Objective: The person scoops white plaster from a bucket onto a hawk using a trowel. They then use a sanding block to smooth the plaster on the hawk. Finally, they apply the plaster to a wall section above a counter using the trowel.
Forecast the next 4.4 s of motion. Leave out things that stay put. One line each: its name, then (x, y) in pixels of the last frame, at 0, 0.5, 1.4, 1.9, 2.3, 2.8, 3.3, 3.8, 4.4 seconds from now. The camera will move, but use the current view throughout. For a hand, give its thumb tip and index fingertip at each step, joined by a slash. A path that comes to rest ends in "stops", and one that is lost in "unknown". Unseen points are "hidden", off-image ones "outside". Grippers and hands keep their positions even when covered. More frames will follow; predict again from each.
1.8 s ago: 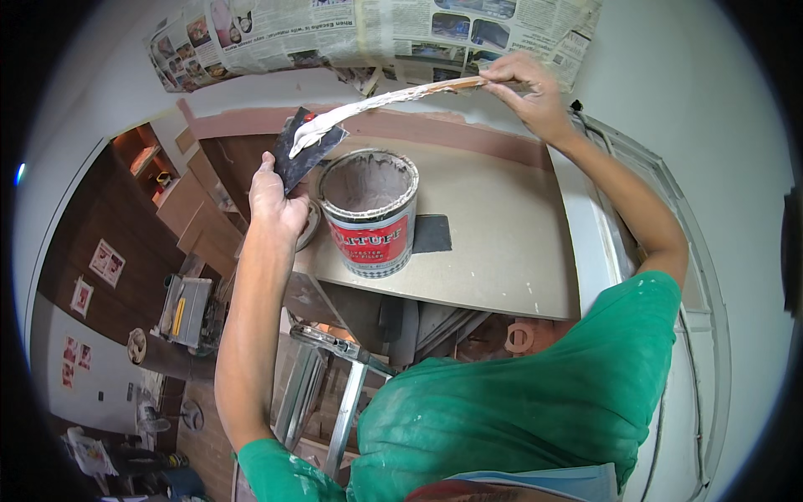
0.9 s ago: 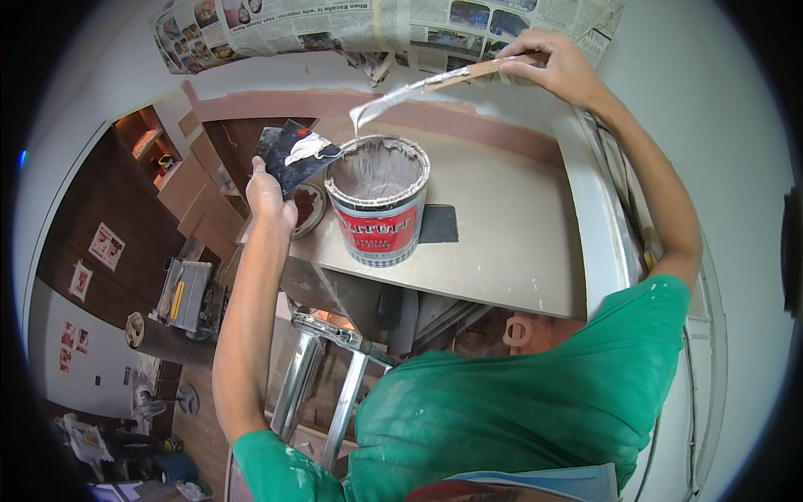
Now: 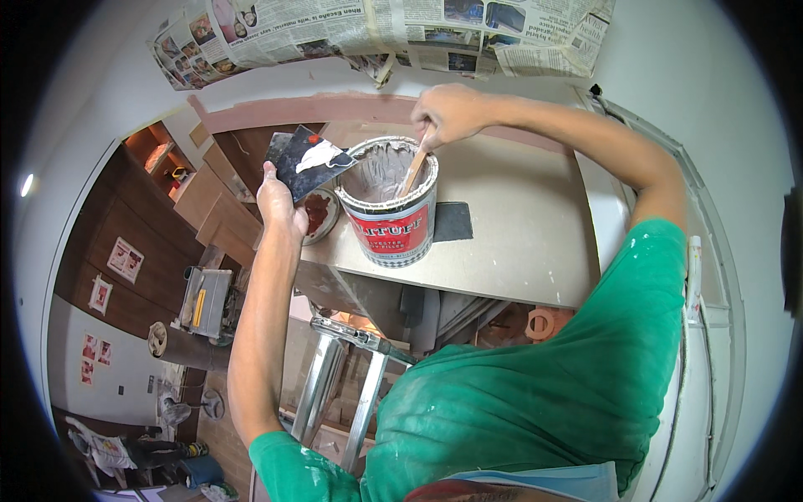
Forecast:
wooden stirring stick: (415, 166) (443, 86) (413, 74) (406, 52) (411, 46) (406, 54) (416, 34) (422, 127) (554, 201)
dark metal scraper plate with putty: (312, 161) (321, 154) (335, 137) (325, 131) (319, 124) (316, 124) (326, 133) (294, 145) (212, 280)
grey metal scraper plate: (277, 144) (284, 133) hidden hidden hidden hidden (298, 122) (264, 120) (207, 226)
left hand: (265, 164)/(284, 159) (273, 151)/(294, 147) (288, 137)/(304, 135) (281, 136)/(297, 132) (278, 133)/(289, 132) (282, 130)/(292, 131) (284, 138)/(296, 135) (248, 149)/(266, 145) (177, 275)/(195, 262)
right hand: (432, 148)/(433, 135) (504, 62)/(511, 57) (491, 57)/(489, 52) (503, 44)/(495, 31) (510, 43)/(506, 32) (504, 45)/(502, 34) (515, 32)/(511, 20) (472, 86)/(451, 80) (391, 220)/(337, 154)

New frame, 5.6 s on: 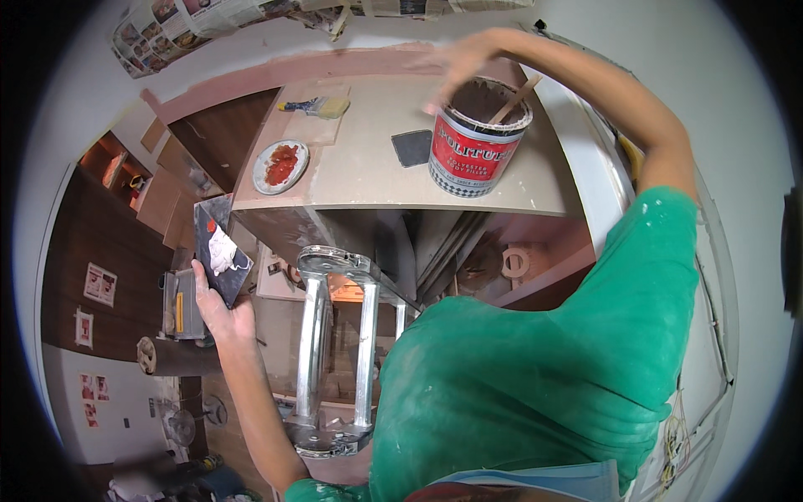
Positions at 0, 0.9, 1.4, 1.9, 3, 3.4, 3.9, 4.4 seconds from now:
dark metal scraper plate with putty: (222, 255) (194, 268) (251, 258) (243, 255) (228, 262) stops
grey metal scraper plate: (215, 210) (186, 227) (222, 217) (271, 167) (316, 130) (313, 135) (311, 131) (311, 139)
paintbrush with blue and yellow handle: (316, 107) (359, 135) (365, 143) stops
left hand: (191, 261)/(206, 248) (170, 282)/(180, 268) (203, 252)/(224, 237) (202, 262)/(223, 246) (193, 274)/(207, 263) stops
right hand: (439, 118)/(417, 63) (356, 147)/(367, 140) (285, 176)/(266, 201) (285, 174)/(276, 168) (318, 123)/(319, 122) (315, 125)/(320, 128) (313, 126)/(316, 127) (312, 134)/(319, 134)

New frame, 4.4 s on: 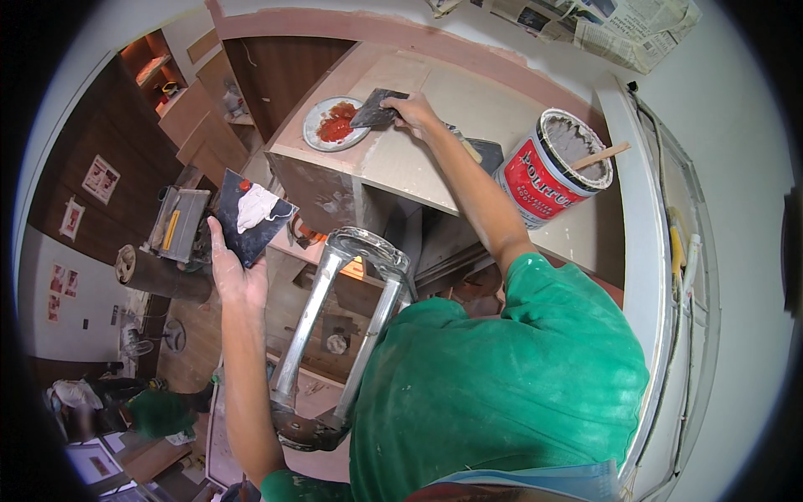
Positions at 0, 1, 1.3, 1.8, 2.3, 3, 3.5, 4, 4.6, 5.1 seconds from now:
dark metal scraper plate with putty: (253, 215) (257, 218) (259, 218) (260, 216) (257, 217) (260, 218) (258, 218) (259, 218) (275, 223) (270, 250)
grey metal scraper plate: (379, 109) (377, 103) (380, 104) (381, 106) (371, 107) (384, 102) (372, 112) (373, 105) (343, 124) (374, 195)
left hand: (210, 217)/(231, 209) (216, 219)/(235, 211) (216, 219)/(235, 211) (217, 216)/(236, 209) (216, 216)/(234, 209) (218, 219)/(236, 212) (218, 218)/(235, 211) (218, 218)/(237, 210) (238, 204)/(261, 198) (235, 218)/(262, 213)
right hand: (383, 104)/(389, 107) (382, 100)/(384, 101) (381, 99)/(386, 102) (384, 101)/(389, 104) (378, 102)/(382, 103) (387, 98)/(390, 97) (376, 108)/(383, 111) (380, 100)/(385, 102) (362, 129)/(347, 115) (408, 194)/(385, 186)

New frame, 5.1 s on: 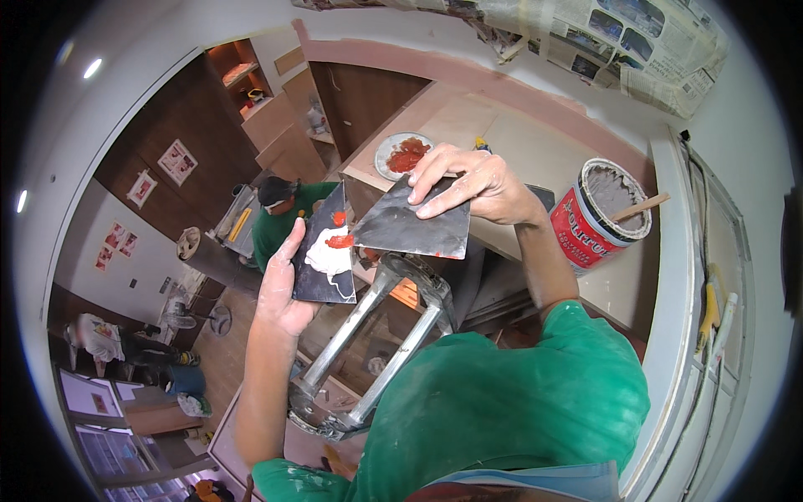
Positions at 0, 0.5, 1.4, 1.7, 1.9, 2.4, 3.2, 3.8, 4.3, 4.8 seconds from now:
dark metal scraper plate with putty: (327, 251) (314, 243) (316, 255) (319, 261) (316, 260) (323, 262) (333, 257) (285, 246) (273, 248) (272, 239)
grey metal scraper plate: (417, 220) (397, 158) (392, 172) (368, 237) (383, 223) (378, 167) (349, 180) (346, 202) (330, 233) (362, 242)
left hand: (303, 219)/(326, 220) (275, 219)/(303, 211) (285, 237)/(306, 227) (298, 237)/(314, 233) (298, 232)/(312, 236) (289, 236)/(324, 218) (279, 245)/(309, 228) (251, 252)/(268, 240) (237, 259)/(253, 243) (231, 247)/(250, 232)
right hand: (445, 223)/(426, 213) (429, 163)/(413, 159) (414, 190)/(403, 177) (403, 239)/(384, 226) (422, 219)/(398, 213) (400, 191)/(379, 172) (364, 174)/(346, 176) (367, 234)/(356, 209) (355, 248)/(351, 230) (363, 247)/(386, 258)

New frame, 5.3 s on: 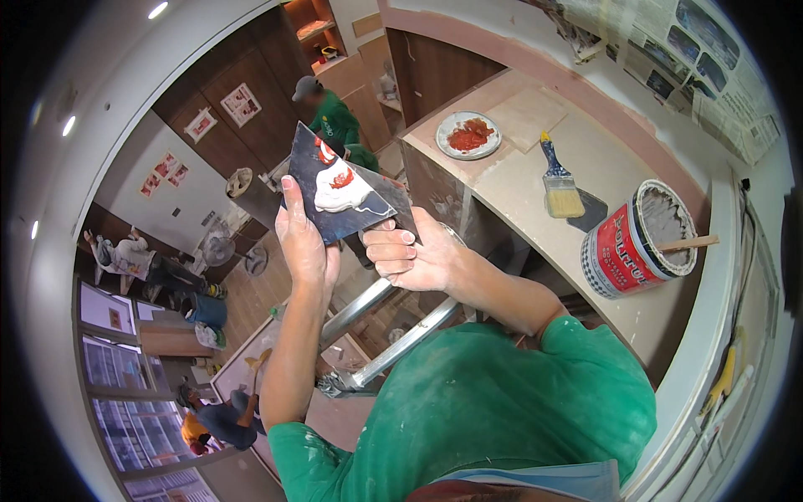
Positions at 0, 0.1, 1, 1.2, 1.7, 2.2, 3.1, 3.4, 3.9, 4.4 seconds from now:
dark metal scraper plate with putty: (334, 191) (344, 191) (337, 188) (283, 194) (266, 197) (326, 213) (304, 320) (298, 317) (312, 319) (296, 334)
grey metal scraper plate: (389, 201) (390, 193) (402, 154) (404, 149) (362, 189) (348, 180) (303, 277) (275, 237) (280, 272) (297, 307)
left hand: (284, 180)/(315, 171) (290, 179)/(322, 171) (275, 185)/(302, 171) (235, 206)/(261, 181) (230, 236)/(247, 210) (298, 219)/(312, 211) (256, 322)/(275, 289) (256, 317)/(273, 298) (262, 310)/(281, 299) (252, 325)/(276, 297)
right hand: (379, 208)/(393, 221) (377, 201)/(386, 214) (384, 165)/(379, 181) (428, 145)/(411, 152) (381, 181)/(368, 182) (365, 166)/(351, 166) (338, 281)/(300, 296) (322, 240)/(284, 261) (330, 271)/(299, 289) (336, 305)/(298, 320)

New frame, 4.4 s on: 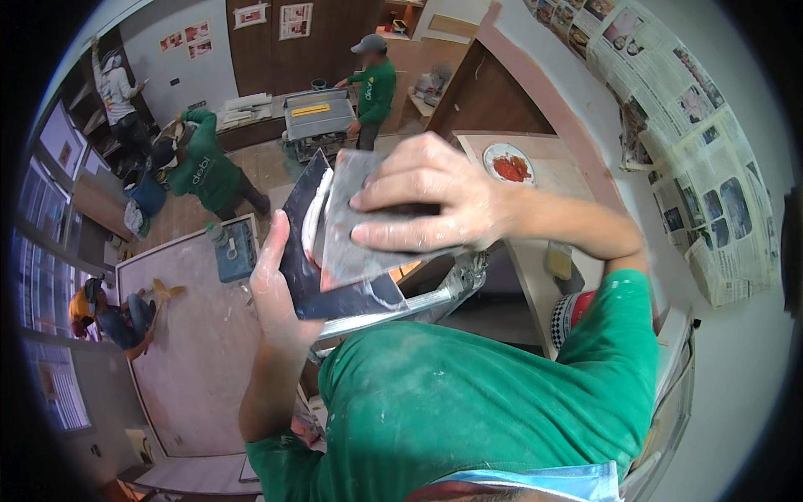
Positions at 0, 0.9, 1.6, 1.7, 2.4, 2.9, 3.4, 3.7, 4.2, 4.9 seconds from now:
dark metal scraper plate with putty: (324, 251) (322, 179) (256, 165) (260, 166) (365, 218) (339, 212) (337, 229) (335, 229) (318, 242) (311, 192)
grey metal scraper plate: (368, 220) (396, 200) (383, 163) (385, 164) (423, 128) (405, 266) (393, 152) (383, 178) (366, 195) (433, 128)
left hand: (275, 214)/(322, 198) (252, 175)/(283, 150) (204, 229)/(210, 196) (207, 229)/(217, 199) (316, 213)/(333, 205) (307, 196)/(354, 188) (290, 198)/(316, 185) (302, 203)/(308, 203) (262, 209)/(306, 186) (247, 188)/(277, 163)
right hand: (410, 240)/(368, 234) (391, 209)/(368, 160) (419, 144)/(386, 147) (420, 145)/(386, 149) (473, 118)/(428, 107) (425, 281)/(414, 282) (440, 191)/(401, 178) (437, 208)/(398, 206) (411, 236)/(364, 228) (477, 153)/(439, 106)

